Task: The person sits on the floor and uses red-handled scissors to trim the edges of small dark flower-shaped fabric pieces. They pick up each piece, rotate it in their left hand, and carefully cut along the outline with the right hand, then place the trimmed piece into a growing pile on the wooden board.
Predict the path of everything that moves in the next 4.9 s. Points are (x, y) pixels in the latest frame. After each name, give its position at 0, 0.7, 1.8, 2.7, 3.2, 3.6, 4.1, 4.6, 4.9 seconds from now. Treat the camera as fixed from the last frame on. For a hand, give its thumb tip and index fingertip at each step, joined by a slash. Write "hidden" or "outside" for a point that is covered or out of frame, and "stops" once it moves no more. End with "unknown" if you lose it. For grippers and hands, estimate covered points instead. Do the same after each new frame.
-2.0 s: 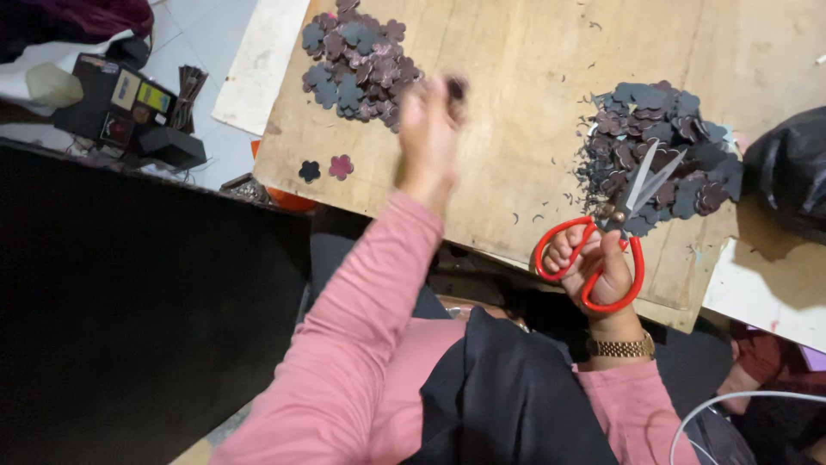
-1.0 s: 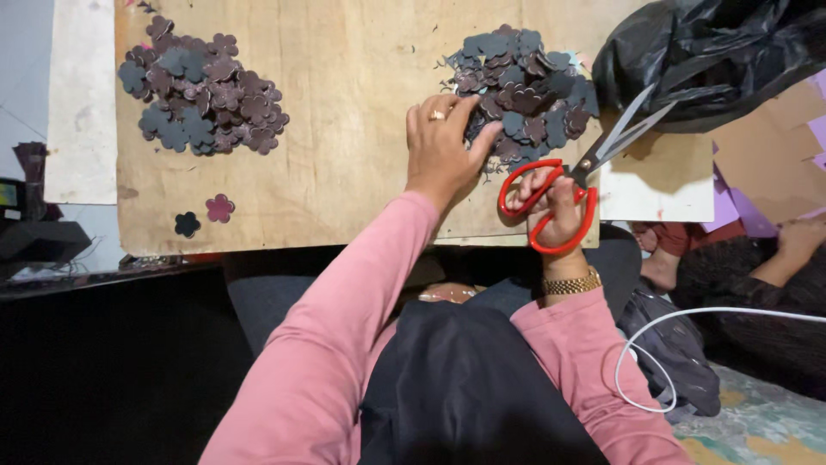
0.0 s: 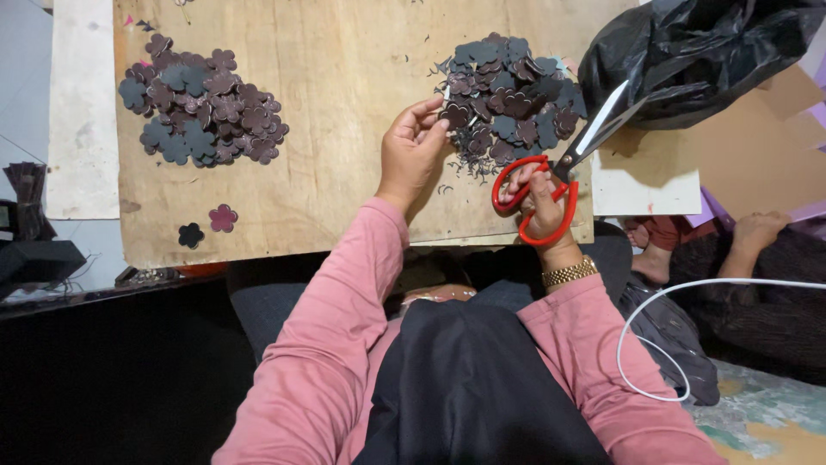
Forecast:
red-handled scissors: (565, 164) (538, 145) (453, 101) (509, 141) (481, 193) (476, 203) (472, 199) stops
dark brown flower-shaped fabric piece: (440, 119) hidden (416, 121) (436, 105) (461, 120) (463, 139) (465, 134) (460, 133) (454, 134)
left hand: (447, 117)/(444, 96) (442, 152)/(446, 142) (407, 133)/(404, 110) (428, 116)/(431, 104) (445, 133)/(443, 120) (452, 148)/(440, 142) (450, 148)/(439, 148) (447, 147)/(437, 146) (444, 147)/(432, 143)
right hand: (536, 165)/(521, 171) (500, 150)/(502, 157) (446, 133)/(473, 99) (464, 175)/(474, 161) (467, 226)/(450, 175) (469, 243)/(437, 196) (465, 231)/(439, 216) (472, 217)/(443, 222) (472, 218)/(440, 215)

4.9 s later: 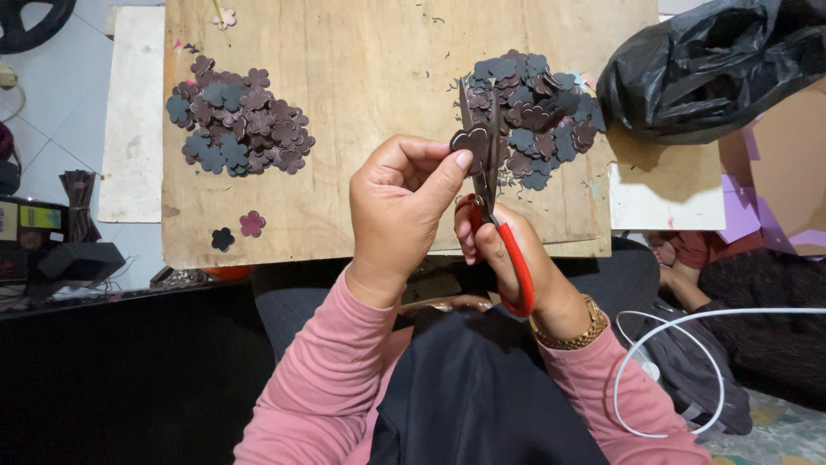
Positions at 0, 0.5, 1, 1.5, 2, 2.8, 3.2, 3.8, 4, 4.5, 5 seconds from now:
red-handled scissors: (485, 207) (483, 207) (484, 206) (486, 200) (479, 211) (475, 220) (474, 214) (473, 209) (475, 204) (494, 200) (528, 125)
dark brown flower-shaped fabric piece: (471, 147) (464, 148) (468, 145) (473, 142) (455, 147) (455, 166) (457, 161) (457, 159) (459, 149) (446, 121) (463, 134)
left hand: (461, 159)/(450, 156) (454, 160)/(447, 153) (463, 162)/(465, 167) (467, 170)/(468, 172) (443, 165)/(441, 173) (443, 181)/(439, 188) (444, 174)/(442, 182) (449, 175)/(450, 177) (452, 163)/(453, 168) (441, 147)/(445, 143) (457, 156)/(461, 152)
right hand: (487, 228)/(456, 225) (480, 234)/(465, 241) (486, 234)/(462, 239) (489, 221)/(465, 238) (487, 243)/(455, 238) (484, 249)/(466, 256) (485, 243)/(466, 255) (475, 236)/(457, 243) (475, 236)/(454, 237) (487, 225)/(464, 228) (476, 152)/(469, 139)

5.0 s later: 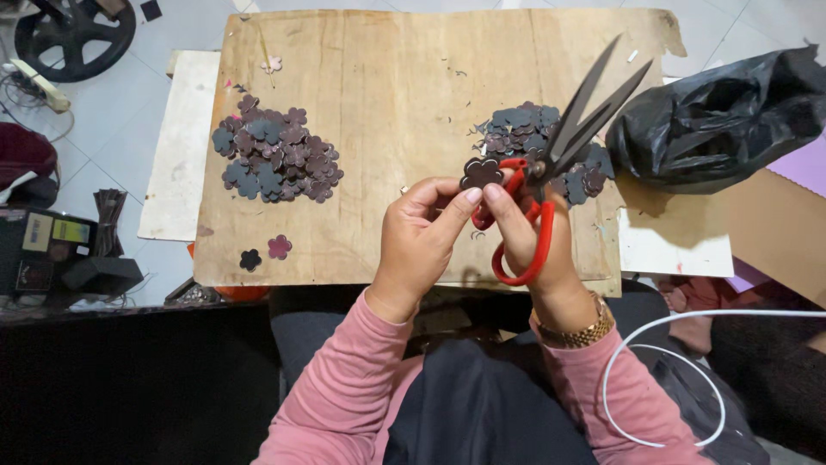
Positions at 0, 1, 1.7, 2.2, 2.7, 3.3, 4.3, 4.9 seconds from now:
red-handled scissors: (542, 169) (496, 215) (486, 226) (487, 238) (487, 232) (543, 191) (488, 220) (481, 228)
dark brown flower-shaped fabric piece: (481, 174) (452, 168) (466, 179) (466, 190) (465, 187) (478, 201) (446, 179) (463, 175)
left hand: (475, 194)/(478, 190) (449, 179)/(451, 170) (463, 195)/(455, 181) (464, 205)/(449, 189) (464, 201)/(455, 190) (471, 211)/(463, 204) (446, 190)/(448, 178) (456, 188)/(456, 179)
right hand: (493, 191)/(486, 179) (464, 242)/(464, 215) (459, 262)/(466, 232) (466, 268)/(458, 241) (469, 256)/(468, 248) (502, 214)/(486, 212) (466, 253)/(464, 232) (459, 261)/(455, 232)

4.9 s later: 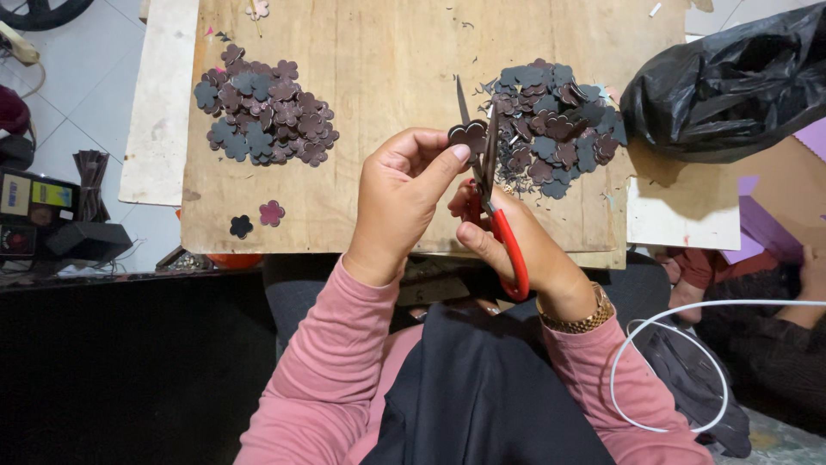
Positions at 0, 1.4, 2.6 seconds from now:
dark brown flower-shaped fabric piece: (469, 138) (471, 135) (460, 156)
left hand: (462, 152)/(461, 143) (463, 152)/(453, 137) (447, 170)/(447, 177)
right hand: (462, 231)/(457, 201) (481, 215)/(461, 223) (486, 239)/(470, 244)

